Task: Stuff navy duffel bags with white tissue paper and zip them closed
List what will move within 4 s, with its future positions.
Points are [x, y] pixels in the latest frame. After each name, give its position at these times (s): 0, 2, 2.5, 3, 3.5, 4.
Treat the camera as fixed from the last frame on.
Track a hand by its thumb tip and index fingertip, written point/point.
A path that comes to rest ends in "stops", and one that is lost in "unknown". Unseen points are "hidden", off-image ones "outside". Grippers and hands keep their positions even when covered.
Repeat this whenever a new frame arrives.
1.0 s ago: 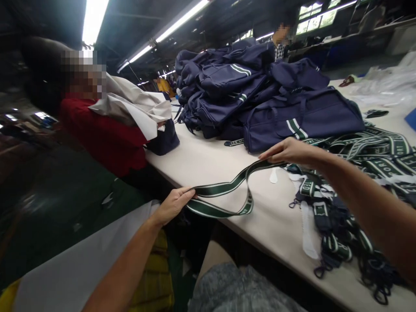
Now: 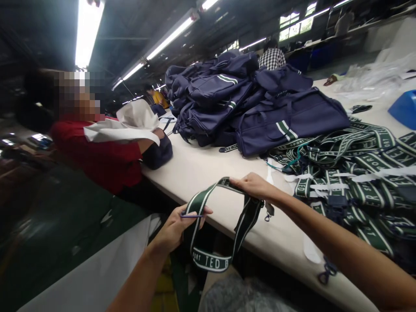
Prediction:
green and white lettered shoulder strap: [221, 221] [198, 167] [202, 175] [220, 199] [222, 227] [170, 194]
right hand: [226, 183]/[245, 195] [331, 115]/[339, 127] [313, 145]/[312, 142] [260, 155]/[260, 155] [226, 220]/[222, 230] [212, 226]/[199, 214]

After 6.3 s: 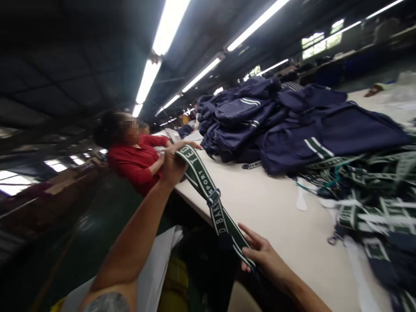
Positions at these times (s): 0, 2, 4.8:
green and white lettered shoulder strap: [213, 201] [241, 207] [390, 286]
right hand: [240, 247]/[234, 223] [295, 259]/[284, 261] unknown

